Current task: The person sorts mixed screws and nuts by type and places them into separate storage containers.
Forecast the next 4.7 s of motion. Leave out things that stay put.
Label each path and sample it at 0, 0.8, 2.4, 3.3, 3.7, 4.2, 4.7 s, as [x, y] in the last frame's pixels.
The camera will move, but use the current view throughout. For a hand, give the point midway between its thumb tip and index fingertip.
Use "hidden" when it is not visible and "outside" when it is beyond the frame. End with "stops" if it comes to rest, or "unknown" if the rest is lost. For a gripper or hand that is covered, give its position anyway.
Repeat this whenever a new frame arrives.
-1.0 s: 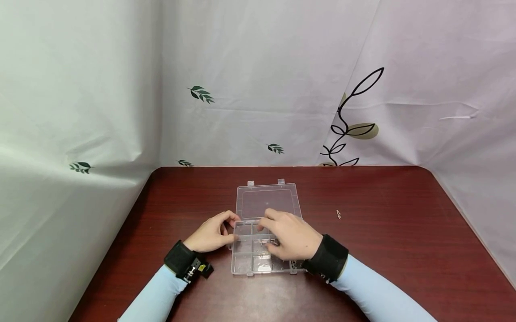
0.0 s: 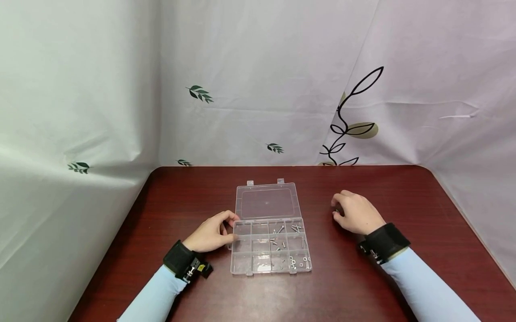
right hand: [338, 211] [340, 213] [339, 213] [301, 222] [268, 238] [270, 231] [308, 216]

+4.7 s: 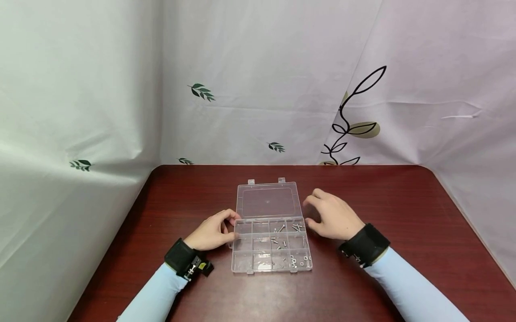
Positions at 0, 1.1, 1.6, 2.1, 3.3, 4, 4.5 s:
right hand: [309, 215] [341, 214] [338, 216] [327, 215] [256, 239] [296, 221] [334, 215]

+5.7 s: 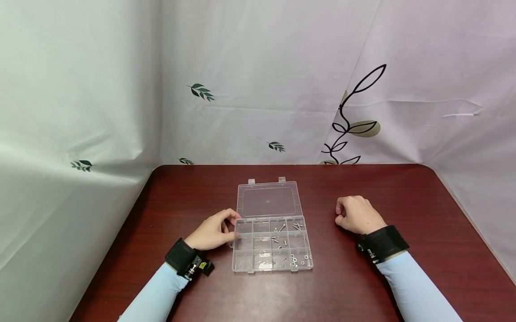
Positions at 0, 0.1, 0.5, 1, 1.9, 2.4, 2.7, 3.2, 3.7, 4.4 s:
small silver screw: [340, 218] [340, 218] [340, 218] [340, 218] hidden hidden hidden hidden hidden [282, 227]
right hand: [345, 218] [343, 218] [321, 219] [277, 232] [298, 220] [333, 217] [341, 218] [345, 220] [342, 222] [293, 225]

